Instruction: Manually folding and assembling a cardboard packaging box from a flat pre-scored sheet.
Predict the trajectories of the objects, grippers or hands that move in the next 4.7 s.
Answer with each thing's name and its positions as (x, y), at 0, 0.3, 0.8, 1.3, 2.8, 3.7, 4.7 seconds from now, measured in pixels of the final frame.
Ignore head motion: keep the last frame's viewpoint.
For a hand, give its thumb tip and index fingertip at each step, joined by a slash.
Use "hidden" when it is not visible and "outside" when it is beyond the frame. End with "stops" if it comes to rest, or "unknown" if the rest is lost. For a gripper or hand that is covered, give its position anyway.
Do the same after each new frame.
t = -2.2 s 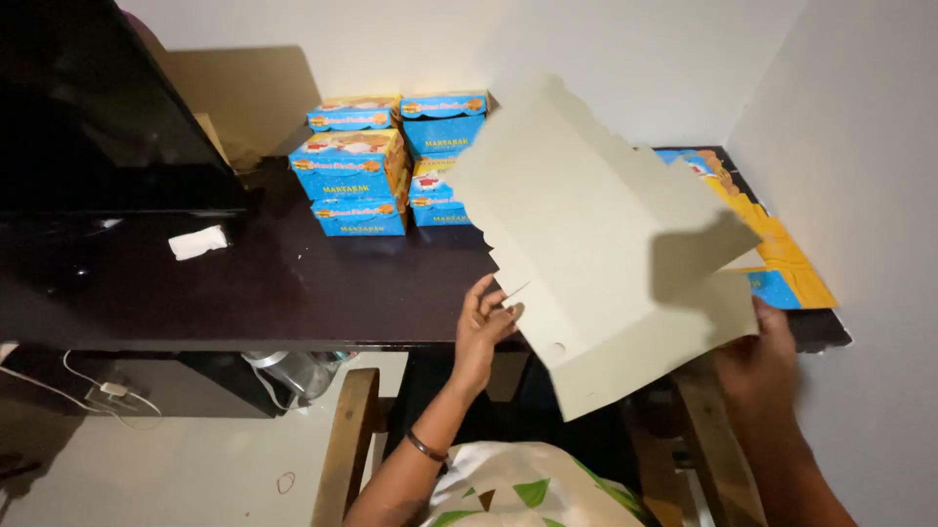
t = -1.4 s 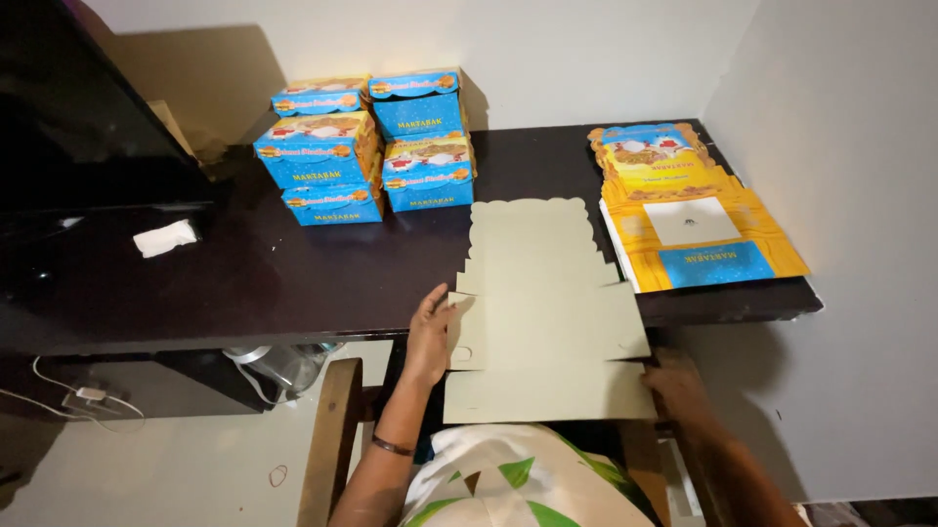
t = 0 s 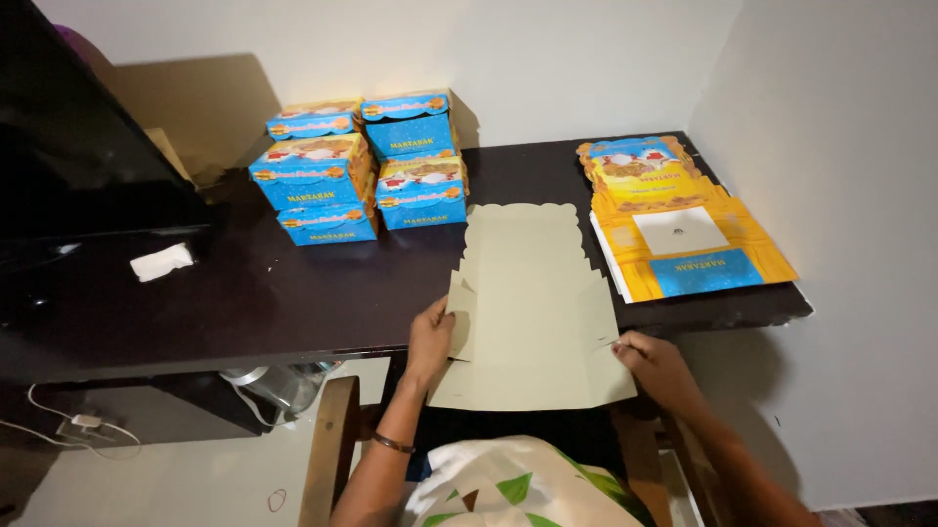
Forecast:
pre-scored cardboard martabak box sheet: (531, 310) (537, 305) (534, 302) (530, 301) (533, 301) (536, 298) (536, 287)
left hand: (452, 314)/(456, 294) (477, 316)/(475, 293) (517, 350)/(502, 303) (528, 368)/(510, 318) (461, 333)/(464, 314) (443, 371)/(473, 339) (474, 331)/(454, 317)
right hand: (618, 347)/(614, 354) (628, 318)/(616, 321) (610, 299)/(588, 300) (582, 305)/(568, 321) (573, 341)/(568, 326) (598, 391)/(572, 347) (589, 336)/(589, 308)

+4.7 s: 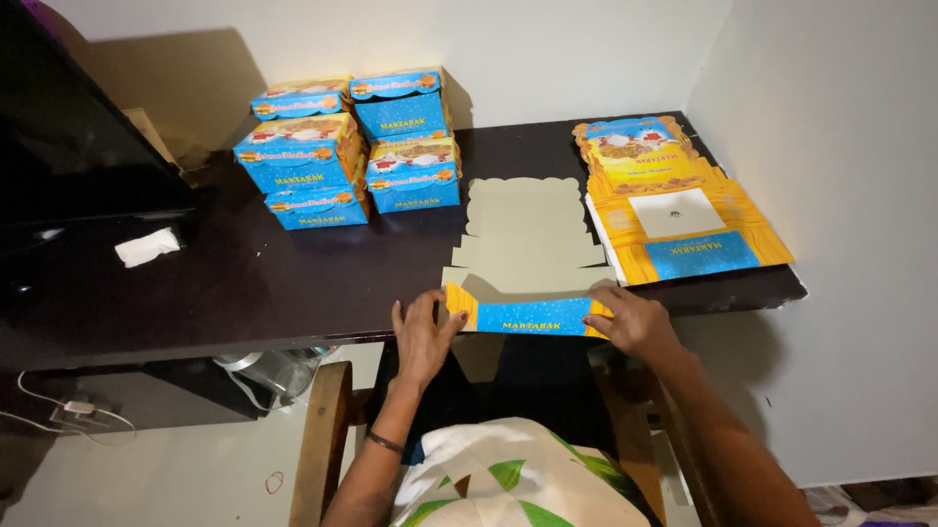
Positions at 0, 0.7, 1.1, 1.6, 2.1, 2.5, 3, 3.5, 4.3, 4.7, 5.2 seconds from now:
left hand: (465, 315)/(444, 300) (485, 323)/(472, 300) (479, 313)/(470, 282) (466, 312)/(467, 280) stops
right hand: (581, 318)/(581, 289) (591, 321)/(579, 308) (591, 324)/(567, 318) (589, 327)/(564, 321) (593, 321)/(573, 312) (596, 330)/(561, 325) (588, 327)/(564, 331) (593, 334)/(577, 337) (596, 315)/(594, 307) (603, 305)/(599, 285) (591, 302)/(584, 304)

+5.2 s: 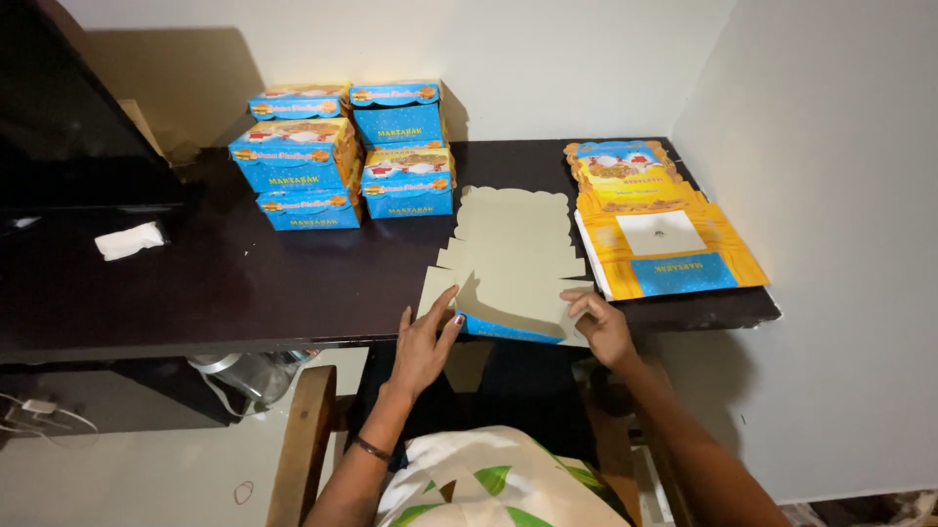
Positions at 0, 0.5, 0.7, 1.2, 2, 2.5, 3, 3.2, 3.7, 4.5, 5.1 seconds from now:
left hand: (461, 320)/(459, 285) (468, 322)/(462, 286) (464, 321)/(458, 288) (466, 323)/(456, 287) (580, 340)/(554, 330) (564, 328)/(550, 328) (562, 327)/(553, 321) (563, 330)/(554, 322) (560, 327)/(557, 307) (559, 324)/(557, 302) (561, 322)/(553, 317)
right hand: (578, 316)/(572, 317) (562, 308)/(549, 306) (571, 307)/(558, 306) (572, 305)/(557, 306) (570, 305)/(558, 308) (599, 304)/(594, 290) (588, 316)/(586, 295) (584, 318)/(578, 297) (574, 316)/(574, 300) (567, 314)/(575, 307) (557, 323)/(561, 312)

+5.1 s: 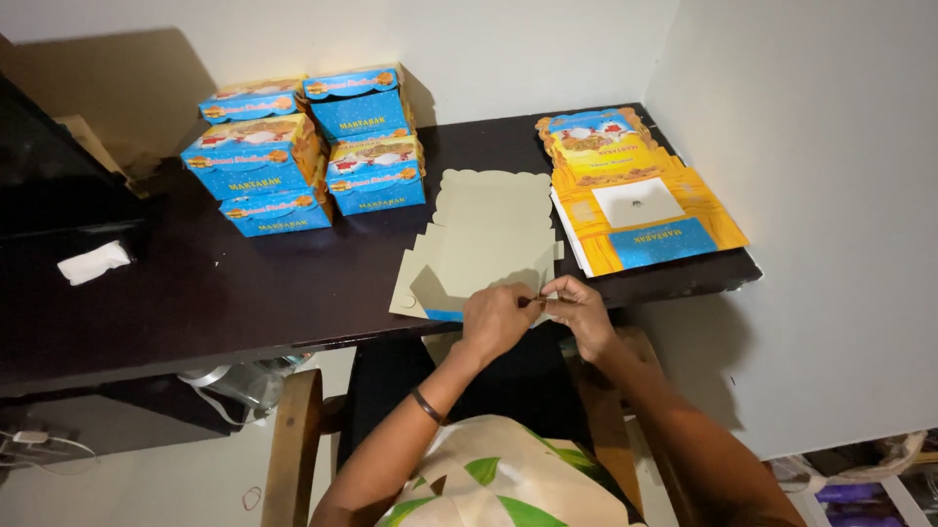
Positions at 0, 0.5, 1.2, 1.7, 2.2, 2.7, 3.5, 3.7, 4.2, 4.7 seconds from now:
right hand: (539, 303)/(542, 291) (539, 303)/(540, 290) (538, 303)/(541, 291) (554, 302)/(557, 276) (553, 303)/(555, 283) (549, 300)/(557, 281) (545, 299)/(559, 283) (546, 298)/(561, 284) (543, 297)/(560, 283) (541, 297)/(548, 294)

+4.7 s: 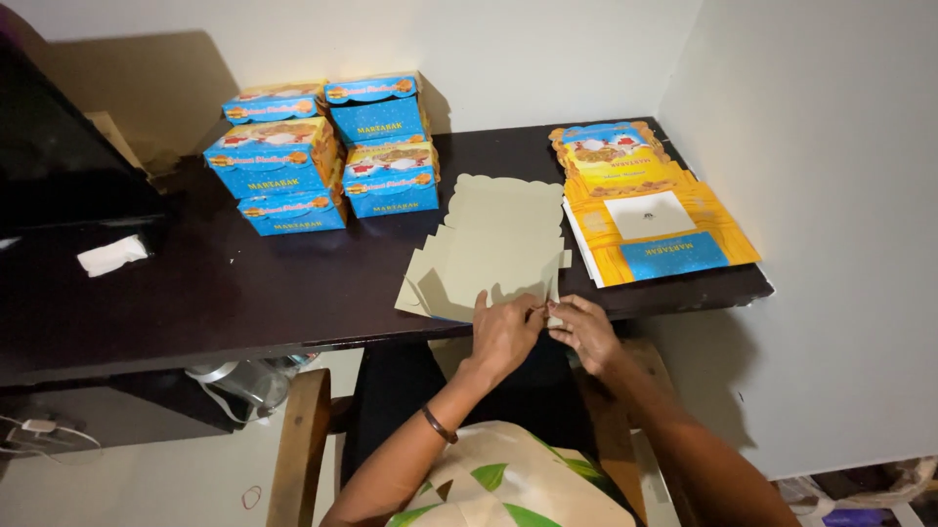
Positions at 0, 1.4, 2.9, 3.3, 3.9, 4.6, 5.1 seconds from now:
left hand: (540, 311)/(537, 304) (539, 316)/(543, 306) (551, 329)/(546, 302) (541, 327)/(535, 314) (549, 330)/(547, 318) (541, 317)/(538, 306) (541, 323)/(546, 307)
right hand: (548, 306)/(556, 303) (556, 311)/(553, 309) (559, 309)/(553, 312) (552, 320)/(549, 323) (549, 322)/(548, 324) (549, 317)/(546, 319) (546, 314)/(543, 317)

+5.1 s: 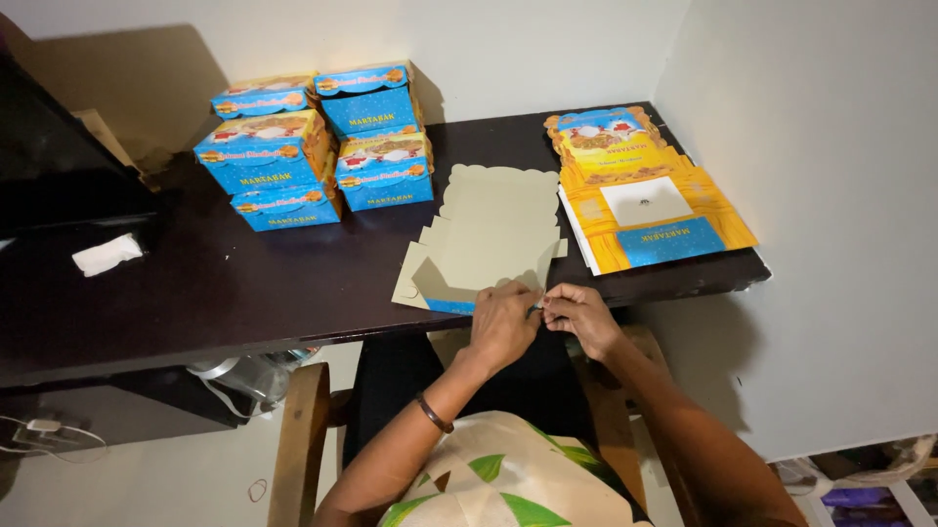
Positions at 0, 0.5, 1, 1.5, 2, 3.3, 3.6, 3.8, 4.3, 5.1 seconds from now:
pre-scored cardboard martabak box sheet: (488, 247) (488, 246) (486, 246) (475, 239) (457, 242) stops
left hand: (539, 312)/(543, 295) (542, 309)/(539, 308) (541, 300)/(532, 298) (500, 302)/(500, 300) (458, 312)/(455, 311) (484, 282)/(489, 271) (478, 284)/(472, 276) (465, 311)/(470, 298) (461, 309)/(472, 297) (472, 312)/(460, 310)
right hand: (544, 302)/(541, 306) (546, 298)/(542, 303) (567, 282)/(554, 279) (564, 286)/(553, 279) (528, 311)/(518, 304) stops

